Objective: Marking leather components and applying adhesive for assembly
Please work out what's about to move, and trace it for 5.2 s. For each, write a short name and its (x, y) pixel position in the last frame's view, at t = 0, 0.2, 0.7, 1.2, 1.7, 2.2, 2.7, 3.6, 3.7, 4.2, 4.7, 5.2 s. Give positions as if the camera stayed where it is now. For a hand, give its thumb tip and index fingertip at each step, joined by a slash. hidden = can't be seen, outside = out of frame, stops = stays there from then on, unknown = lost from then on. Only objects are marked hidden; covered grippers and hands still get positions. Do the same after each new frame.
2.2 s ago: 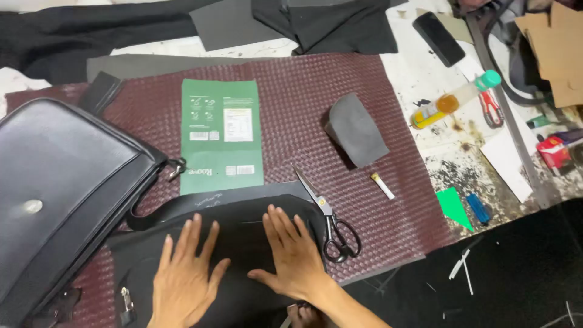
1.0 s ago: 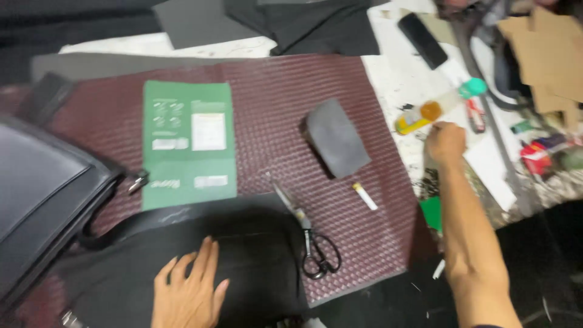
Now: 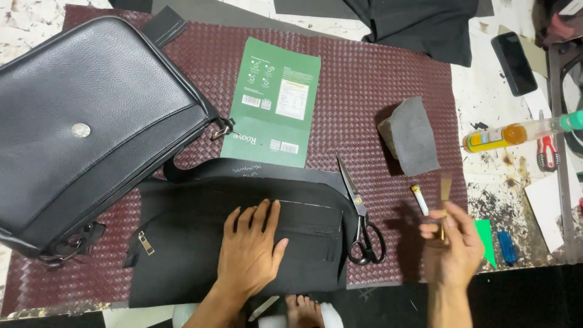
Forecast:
thin gold marking pen: (445, 211) (369, 198) (301, 191) (297, 194) (296, 194) (355, 193) (391, 194) (406, 211) stops
black zipper strip: (266, 226) (266, 226) (266, 226) (266, 226) (266, 226) (266, 226) (261, 226) (296, 201) (294, 214) (264, 225) (266, 235) (264, 237)
left hand: (285, 241)/(276, 204) (290, 242)/(273, 204) (287, 243)/(274, 202) (289, 242)/(273, 204) (289, 242)/(273, 204) (284, 237)/(271, 203) (257, 229)/(247, 207) (329, 302)/(300, 184) (332, 310)/(295, 176) (269, 247)/(267, 203) (287, 259)/(271, 202) (285, 245)/(275, 224)
right hand: (445, 218)/(448, 204) (364, 209)/(369, 195) (298, 195)/(298, 192) (294, 199)/(293, 197) (292, 197)/(291, 196) (351, 193)/(354, 180) (386, 197)/(404, 190) (331, 265)/(335, 260) (331, 281)/(332, 282) (329, 286)/(344, 211) (323, 233)/(328, 221) (325, 235)/(326, 228)

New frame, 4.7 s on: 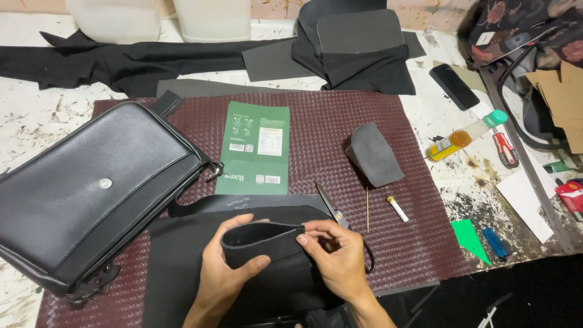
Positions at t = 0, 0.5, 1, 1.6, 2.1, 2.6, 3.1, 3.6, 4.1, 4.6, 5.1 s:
black zipper strip: (255, 251) (254, 254) (255, 255) (260, 256) (260, 256) (271, 256) (273, 259) (277, 265) (277, 263) (279, 269) (246, 265)
left hand: (268, 258)/(253, 217) (268, 251)/(259, 236) (269, 253)/(259, 238) (266, 250)/(260, 243) (265, 249)/(259, 246) (269, 261)/(262, 234) (258, 261)/(241, 231) (269, 262)/(257, 240) (270, 259)/(249, 227) (267, 255)/(242, 231) (274, 261)/(256, 238)
right hand: (299, 238)/(303, 227) (302, 240)/(303, 234) (304, 240)/(304, 238) (309, 240)/(309, 240) (306, 242)/(307, 244) (289, 258)/(291, 228) (290, 263)/(293, 232) (284, 277)/(282, 226) (283, 267)/(284, 233) (305, 247)/(301, 226) (370, 224)/(374, 213)

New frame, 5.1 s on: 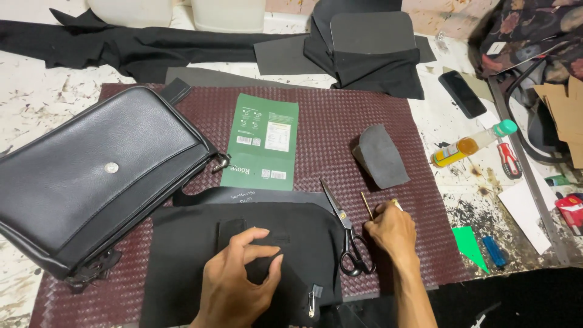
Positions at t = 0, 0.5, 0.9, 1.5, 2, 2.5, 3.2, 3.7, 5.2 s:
thin gold marking pen: (369, 210) (343, 264) (328, 266) (326, 268) (351, 250) (384, 213) stops
black zipper strip: (251, 260) (259, 253) (259, 253) (258, 253) (254, 252) (242, 233) (240, 237) stops
black lining fabric with zip pocket: (241, 264) (241, 264) (241, 264) (241, 264) (241, 264) (241, 264) (241, 264) (241, 264) (251, 257)
black leather bag: (109, 176) (109, 176) (109, 176) (109, 176) (109, 176) (109, 176) (109, 176) (108, 179) (15, 136)
black-handled scissors: (347, 225) (347, 225) (347, 225) (347, 225) (347, 225) (347, 225) (345, 219) (360, 220) (362, 225)
left hand: (279, 257)/(263, 233) (288, 258)/(277, 241) (289, 260)/(279, 242) (289, 260)/(280, 243) (285, 259)/(274, 241) (263, 247)/(253, 222) (230, 269)/(223, 253) (52, 221)/(6, 236) (113, 261)/(94, 244)
right hand: (372, 225)/(376, 215) (326, 262)/(324, 260) (311, 264)/(309, 261) (310, 266)/(308, 260) (337, 253)/(336, 245) (376, 225)/(386, 211) (349, 236)/(349, 218) (366, 229)/(366, 217) (345, 246)/(351, 234)

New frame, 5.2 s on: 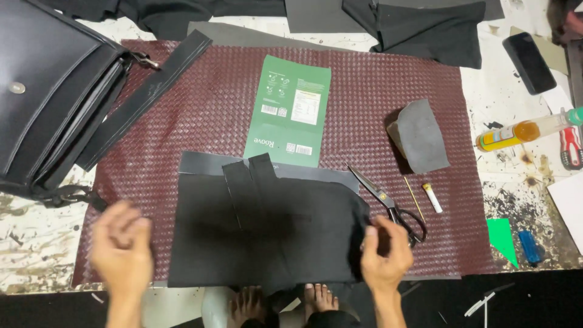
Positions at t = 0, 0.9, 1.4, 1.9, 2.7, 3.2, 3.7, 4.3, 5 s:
black zipper strip: (261, 217) (270, 216) (333, 147) (267, 149) stops
black leather bag: (41, 98) (41, 98) (41, 98) (41, 98) (41, 98) outside outside (12, 94) (9, 95)
left hand: (139, 221)/(121, 204) (246, 249)/(231, 222) (245, 247)/(229, 221) (240, 246)/(224, 221) (241, 246)/(226, 222) (76, 143)/(12, 103) (6, 118)/outside outside outside
right hand: (368, 230)/(375, 219) (297, 240)/(301, 233) (374, 165)/(366, 151) (301, 133)/(293, 125) (310, 202)/(313, 183) (313, 202)/(315, 185) stops

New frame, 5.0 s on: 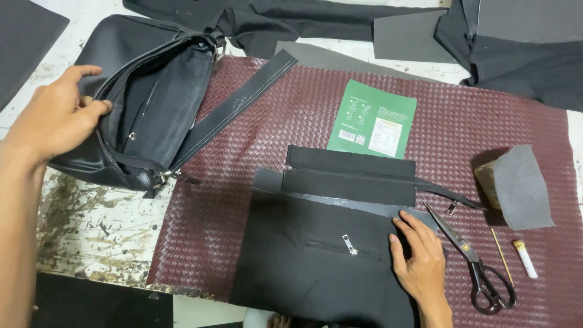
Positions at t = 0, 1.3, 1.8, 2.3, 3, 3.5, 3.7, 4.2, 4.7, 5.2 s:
black leather bag: (132, 102) (138, 103) (153, 112) (169, 125) (231, 129) stops
left hand: (104, 105)/(101, 73) (110, 109)/(110, 81) (152, 127)/(144, 106) (205, 164)/(180, 136) (276, 223)/(256, 194) (269, 219)/(253, 194) (269, 218)/(254, 194) (309, 194)/(288, 163) (302, 194)/(274, 171) (297, 173)/(288, 162)
right hand: (393, 237)/(395, 221) (393, 236)/(395, 220) (393, 236)/(394, 221) (392, 238)/(395, 224) (418, 239)/(425, 225) (429, 241)/(430, 229) (433, 245)/(440, 230) (421, 247)/(432, 231) (422, 244)/(436, 232) (422, 243)/(431, 233)

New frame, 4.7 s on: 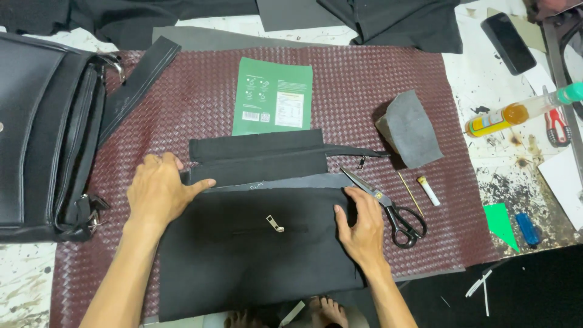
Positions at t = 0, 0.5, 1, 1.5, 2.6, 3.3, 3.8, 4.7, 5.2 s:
black zipper strip: (258, 159) (256, 154) (71, 164) (18, 213) stops
black lining fabric with zip pocket: (261, 248) (261, 248) (261, 248) (261, 248) (262, 252) (109, 195) (122, 156) (170, 180) (168, 181)
gray leather strip with writing: (257, 185) (253, 181) (193, 161) (111, 134) (111, 134) hidden hidden hidden hidden
left hand: (211, 188)/(176, 172) (202, 168)/(191, 158) (92, 238)/(86, 228) (300, 287)/(311, 286) (180, 227)/(150, 218) (17, 121)/(5, 119) (174, 204)/(171, 201) (266, 198)/(270, 166) (187, 196)/(196, 187)
right hand: (336, 205)/(345, 190) (337, 204)/(343, 193) (339, 202)/(342, 191) (342, 194)/(340, 181) (339, 209)/(330, 205) (278, 96)/(269, 88) (289, 77)/(269, 64) (297, 273)/(290, 244) (290, 249)/(292, 220)

